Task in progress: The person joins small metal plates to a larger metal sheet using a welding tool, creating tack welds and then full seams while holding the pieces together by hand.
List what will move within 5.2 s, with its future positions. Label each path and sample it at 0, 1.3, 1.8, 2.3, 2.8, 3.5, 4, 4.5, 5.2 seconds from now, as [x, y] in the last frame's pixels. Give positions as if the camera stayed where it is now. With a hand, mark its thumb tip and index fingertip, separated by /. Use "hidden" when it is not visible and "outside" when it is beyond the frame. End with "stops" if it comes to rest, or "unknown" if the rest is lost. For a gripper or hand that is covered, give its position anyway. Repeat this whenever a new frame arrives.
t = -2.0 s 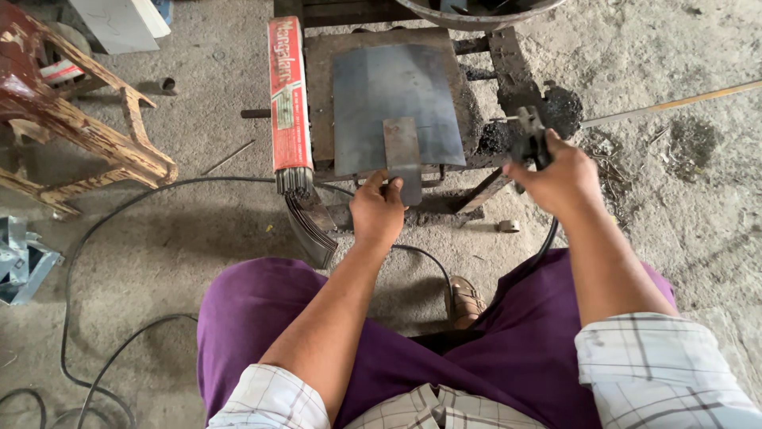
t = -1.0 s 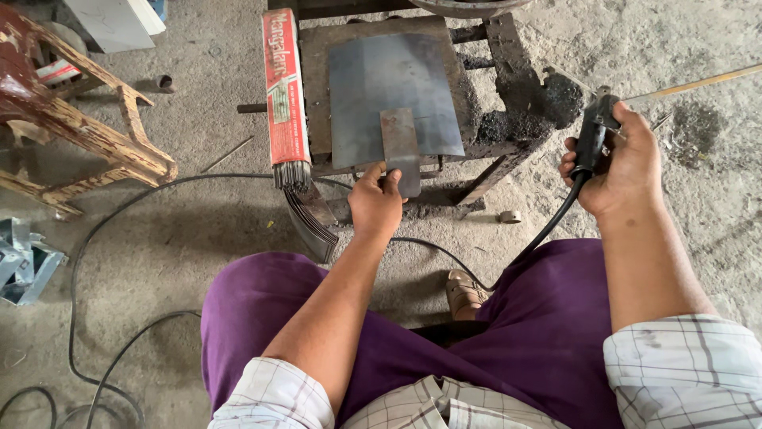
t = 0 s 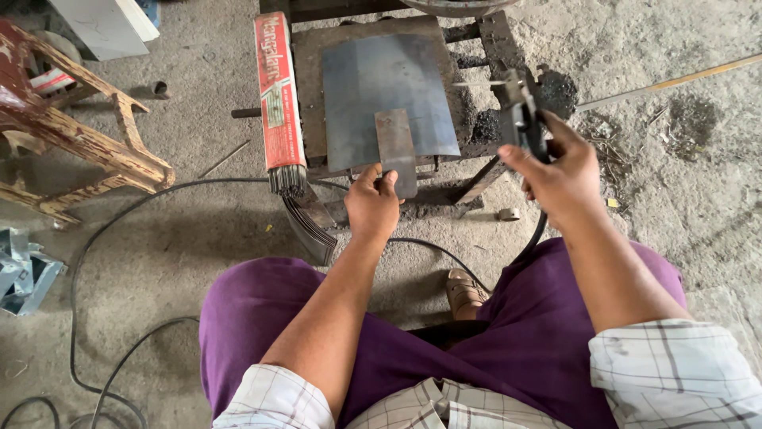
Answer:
black welding electrode holder with cable: [525, 119] [499, 142] [497, 141] [519, 127] [513, 128] [492, 144] [482, 152] [482, 146] [477, 154]
right hand: [508, 151]/[539, 120] [473, 171]/[506, 127] [474, 171]/[512, 127] [499, 150]/[531, 120] [494, 154]/[524, 122] [468, 178]/[507, 126] [456, 192]/[496, 136] [462, 180]/[490, 128] [459, 185]/[475, 132]

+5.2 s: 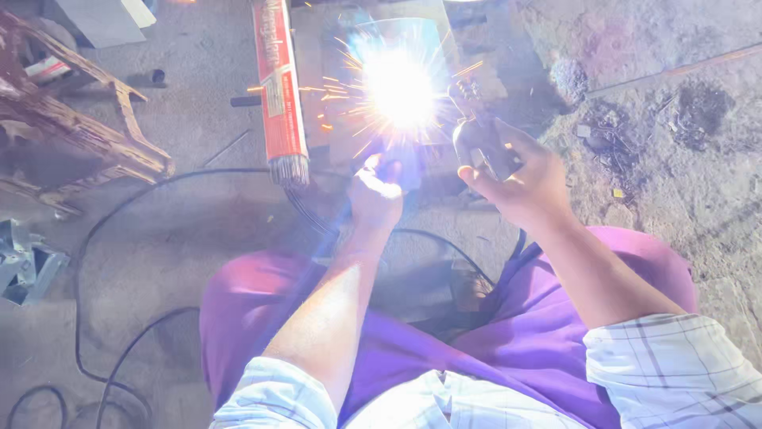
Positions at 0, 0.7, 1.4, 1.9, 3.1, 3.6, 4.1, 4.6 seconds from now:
black welding electrode holder with cable: [487, 139] [484, 142] [483, 142] [480, 145] [553, 124] [564, 137] [544, 121] [389, 217]
left hand: [396, 166]/[386, 155] [394, 163]/[385, 158] [396, 162]/[382, 157] [397, 164]/[390, 159] [402, 162]/[392, 156] [405, 160]/[402, 156] [418, 168]/[412, 186] [418, 159]/[433, 174]
right hand: [467, 173]/[485, 116] [459, 173]/[481, 118] [463, 179]/[490, 120] [457, 185]/[491, 121] [573, 112]/[558, 125] [585, 121]/[566, 132] [548, 151]/[555, 118] [406, 255]/[396, 215]

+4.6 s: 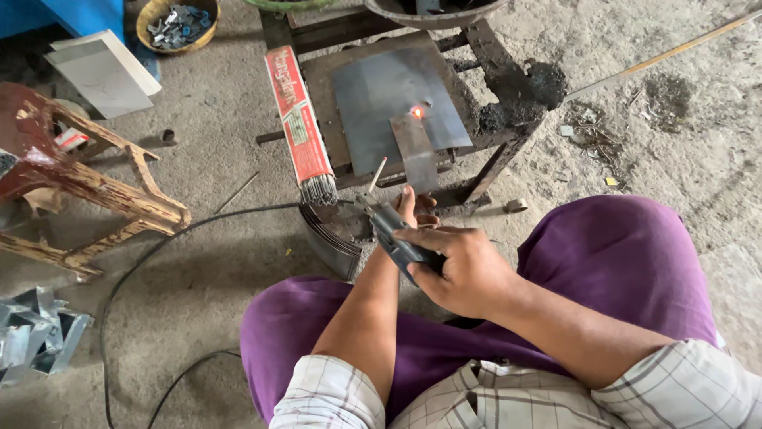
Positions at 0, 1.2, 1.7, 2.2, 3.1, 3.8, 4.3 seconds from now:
black welding electrode holder with cable: [396, 236] [385, 227] [390, 228] [392, 226] stops
right hand: [417, 268]/[402, 233] [401, 259]/[389, 225] [404, 261]/[394, 226] [407, 261]/[396, 225] [409, 258]/[401, 222] stops

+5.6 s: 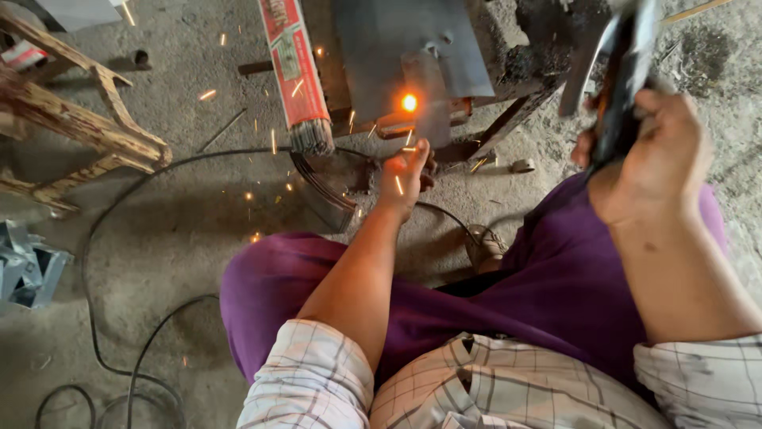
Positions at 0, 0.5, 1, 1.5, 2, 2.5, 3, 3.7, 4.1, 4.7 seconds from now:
black welding electrode holder with cable: [621, 89] [533, 124] [522, 137] [514, 139] [514, 143] [516, 125] [501, 134] stops
left hand: [419, 139]/[431, 158] [431, 152]/[420, 176] [428, 152]/[415, 177] [427, 154]/[414, 176] [422, 157]/[409, 179] [421, 158]/[406, 183] [427, 160]/[409, 184] [427, 159]/[413, 172] [428, 157]/[412, 170] [427, 157]/[417, 166]
right hand: [649, 91]/[640, 48] [526, 158]/[538, 116] [516, 170]/[527, 131] [506, 177]/[522, 133] [504, 177]/[523, 125] [503, 166]/[517, 121] [490, 173]/[514, 127] [495, 171]/[509, 127] [494, 175]/[514, 126] [491, 177]/[509, 124]

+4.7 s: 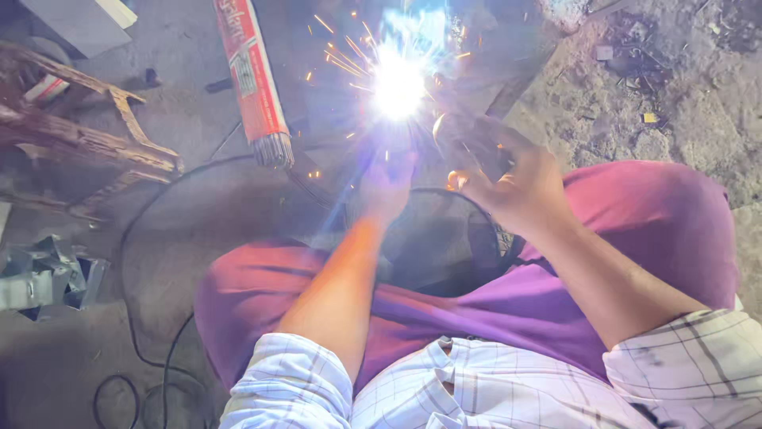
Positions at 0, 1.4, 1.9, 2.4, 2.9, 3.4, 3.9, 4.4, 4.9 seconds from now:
black welding electrode holder with cable: [472, 137] [322, 121] [329, 121] [329, 122] [332, 119] [334, 118] [333, 117] [338, 116] [329, 119]
left hand: [411, 155]/[407, 164] [458, 184]/[462, 168] [463, 187]/[469, 162] [469, 184]/[478, 161] [465, 184]/[474, 162] stops
right hand: [458, 181]/[478, 121] [343, 173]/[328, 142] [344, 165]/[336, 137] [344, 164]/[336, 133] [347, 161]/[339, 130] [352, 160]/[344, 132] [353, 159]/[345, 132] [356, 161]/[348, 130] [351, 163]/[339, 133]

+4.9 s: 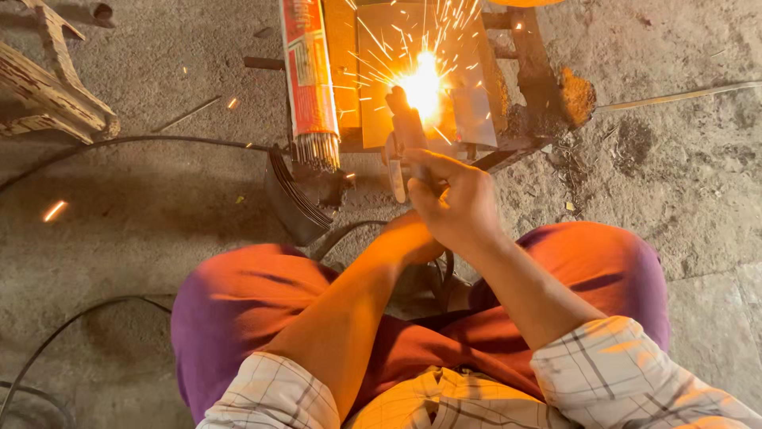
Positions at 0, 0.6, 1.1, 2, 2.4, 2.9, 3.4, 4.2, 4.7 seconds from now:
black welding electrode holder with cable: [410, 136] [418, 150] [416, 151] [419, 152] [416, 152] [415, 150] [414, 151] [509, 159] [481, 167]
left hand: [453, 231]/[459, 215] [450, 236]/[450, 222] [459, 224]/[451, 212] [457, 228]/[446, 217] [457, 231]/[446, 221] [453, 236]/[441, 227] [451, 238]/[436, 230] [436, 249]/[418, 240] [420, 252]/[407, 244]
right hand: [416, 184]/[411, 152] [424, 194]/[417, 167] [419, 197]/[414, 168] [425, 195]/[420, 167] [423, 193]/[417, 165] [421, 194]/[415, 169] [424, 193]/[416, 166] [504, 176]/[515, 152] [458, 197]/[489, 149]

